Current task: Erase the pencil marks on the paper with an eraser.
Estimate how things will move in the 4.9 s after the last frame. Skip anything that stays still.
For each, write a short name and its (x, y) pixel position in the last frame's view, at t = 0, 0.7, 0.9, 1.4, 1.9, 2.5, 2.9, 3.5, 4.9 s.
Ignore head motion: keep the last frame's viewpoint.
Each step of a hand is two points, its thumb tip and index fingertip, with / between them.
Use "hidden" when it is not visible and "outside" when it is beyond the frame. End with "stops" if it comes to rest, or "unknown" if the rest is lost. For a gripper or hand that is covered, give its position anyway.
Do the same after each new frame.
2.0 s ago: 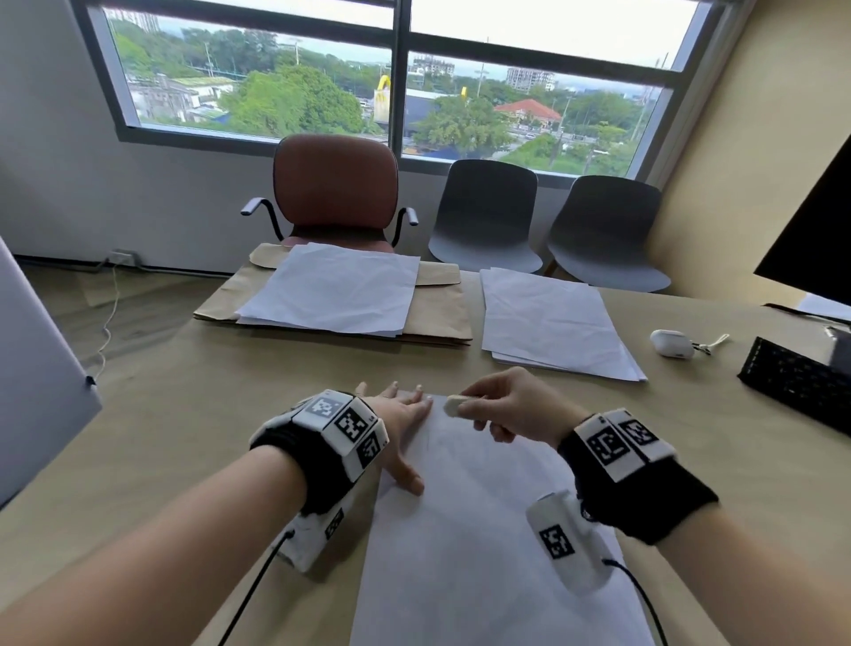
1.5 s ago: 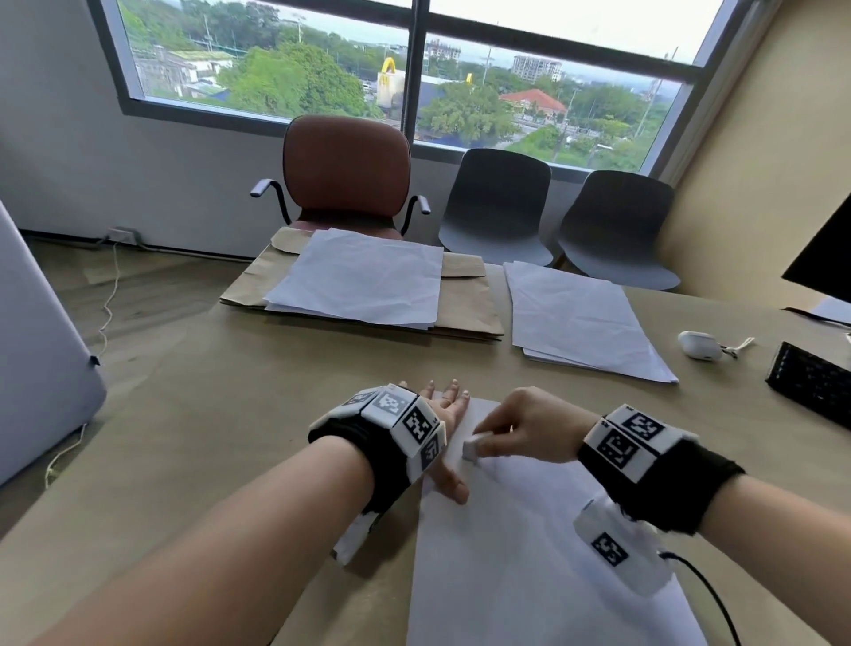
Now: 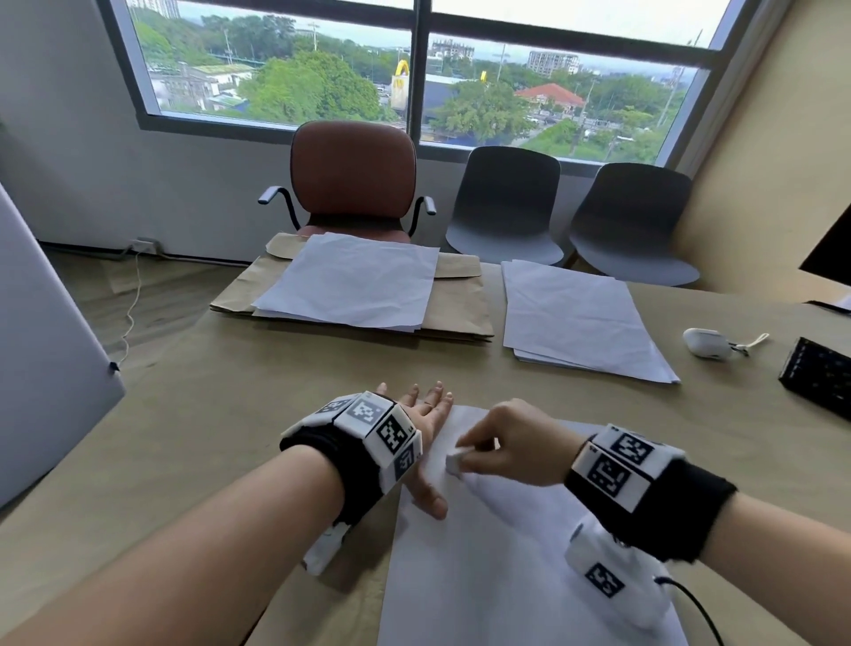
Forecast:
small white eraser: (455, 462) (450, 466) (474, 424) (451, 429) (479, 435) (456, 427) (452, 455) (489, 421) (477, 479)
left hand: (441, 510)/(448, 388) (451, 502)/(458, 395) (450, 502)/(457, 396) (449, 503)/(462, 396) (450, 500)/(458, 395) (449, 503)/(458, 396) (448, 501)/(459, 398) (466, 500)/(465, 406) (467, 494)/(460, 390)
right hand: (445, 456)/(461, 465) (444, 458)/(455, 468) (466, 422)/(473, 448) (449, 426)/(460, 441) (474, 428)/(505, 448) (452, 431)/(470, 460) (447, 450)/(459, 465) (483, 418)/(486, 426) (467, 476)/(479, 487)

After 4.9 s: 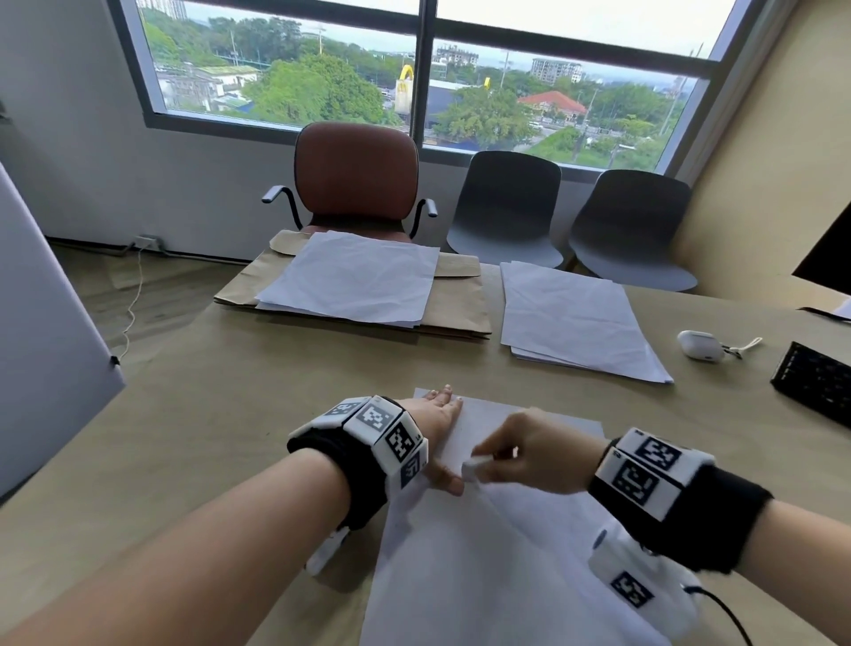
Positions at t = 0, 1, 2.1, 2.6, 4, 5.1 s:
small white eraser: (472, 469) (484, 421) (488, 474) (472, 443) (490, 438) (515, 439)
left hand: (462, 484)/(457, 384) (461, 487)/(470, 396) (473, 494)/(467, 393) (471, 498)/(468, 393) (474, 498)/(471, 396) (474, 498)/(475, 399)
right hand: (462, 466)/(473, 477) (475, 420)/(492, 442) (481, 473)/(493, 482) (468, 437)/(471, 444) (483, 433)/(481, 436) (511, 434)/(495, 438)

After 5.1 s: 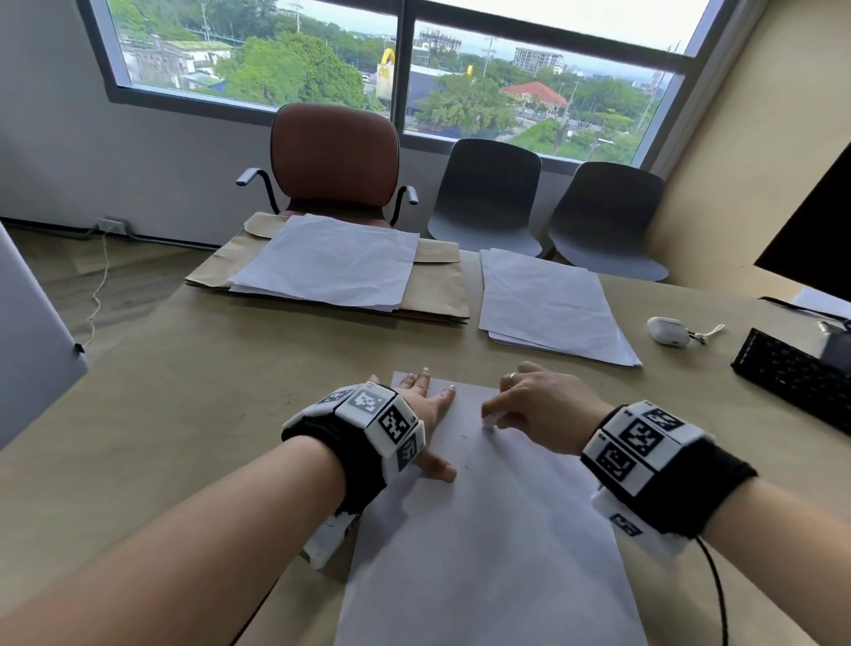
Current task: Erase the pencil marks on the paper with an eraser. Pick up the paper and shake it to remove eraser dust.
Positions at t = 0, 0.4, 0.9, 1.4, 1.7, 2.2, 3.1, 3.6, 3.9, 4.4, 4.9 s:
small white eraser: (491, 418) (492, 413) (495, 412) (489, 441) (496, 405) (495, 408) (474, 408) (459, 413) (461, 411) (564, 380) (573, 391)
left hand: (450, 476)/(453, 381) (457, 479)/(457, 387) (480, 476)/(489, 394) (482, 476)/(492, 389) (482, 478)/(490, 390) (443, 461)/(462, 381) (442, 475)/(459, 377) (444, 474)/(461, 376) (444, 472)/(464, 375) (439, 431)/(450, 367) (413, 390)/(392, 407)
right hand: (487, 413)/(472, 418) (481, 412)/(491, 419) (488, 409)/(484, 409) (486, 436)/(492, 449) (490, 402)/(489, 405) (489, 406)/(492, 413) (470, 403)/(486, 424) (453, 407)/(459, 422) (458, 405)/(462, 407) (559, 373)/(557, 395) (579, 388)/(565, 399)

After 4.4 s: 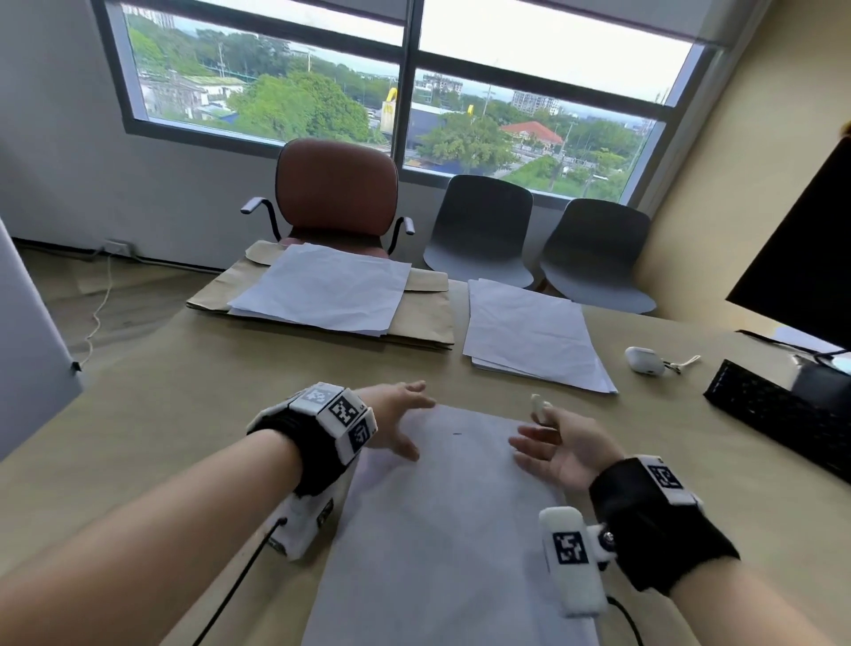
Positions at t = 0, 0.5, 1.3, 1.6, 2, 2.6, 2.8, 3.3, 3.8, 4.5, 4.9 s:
white sheet of paper: (459, 519) (452, 527) (454, 452) (462, 387) (444, 394) (478, 269) (453, 309) (462, 317) (473, 381) (473, 398) (493, 389)
small white eraser: (539, 405) (547, 416) hidden hidden hidden hidden (550, 381) (573, 375) (587, 409) (597, 428) (616, 426)
left hand: (419, 452)/(432, 391) (396, 411)/(376, 427) (403, 340)/(404, 331) (391, 280)/(397, 255) (361, 251)/(373, 242) (363, 265)/(362, 266) (372, 304)/(385, 282) (387, 301)/(387, 281) (443, 352)/(463, 305) (495, 416)/(498, 346) (404, 343)/(384, 296)
right hand: (534, 398)/(531, 419) (553, 413)/(539, 424) (570, 400)/(555, 401) (550, 381)/(535, 382) (554, 342)/(524, 340) (557, 325)/(538, 319) (530, 350)/(505, 343) (556, 343)/(534, 354) (551, 389)/(535, 399) (554, 406)/(537, 413) (573, 402)/(555, 403)

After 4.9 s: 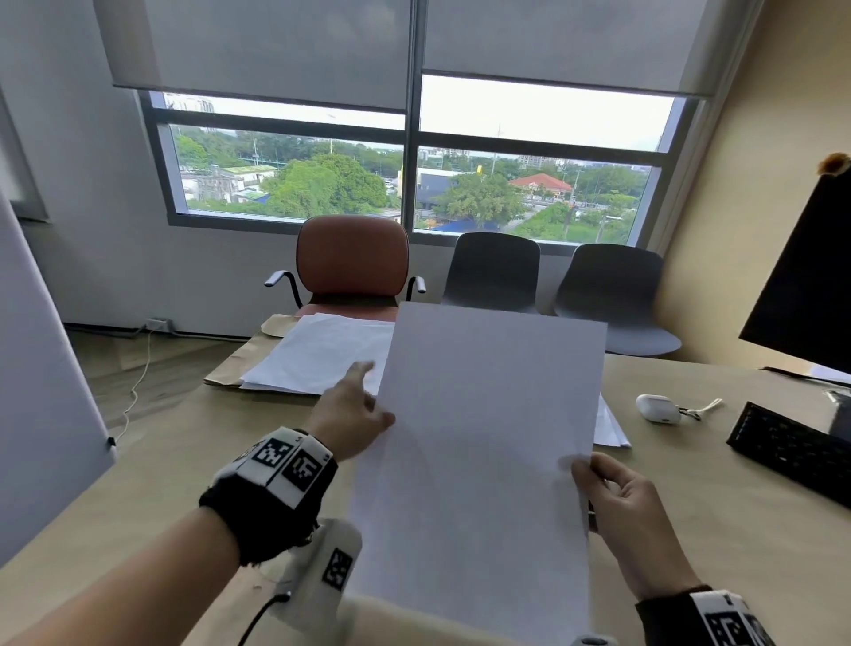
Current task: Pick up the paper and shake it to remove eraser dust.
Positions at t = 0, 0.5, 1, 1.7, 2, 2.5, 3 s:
white sheet of paper: (484, 453) (479, 374) (488, 387) (491, 393) (451, 377) (463, 364) (380, 332)
small white eraser: (613, 486) (601, 461) (621, 444) (603, 461) (595, 469) hidden hidden
left hand: (396, 410)/(377, 364) (390, 388)/(394, 380) (387, 356)/(405, 359) (394, 370)/(413, 371) (354, 359)/(370, 355) (370, 423)/(374, 394) (305, 372)/(306, 348)
right hand: (568, 462)/(548, 464) (569, 427)/(554, 443) (605, 422)/(600, 368) (456, 500)/(407, 474) (550, 430)/(550, 414) (558, 446)/(551, 455) (655, 460)/(658, 455)

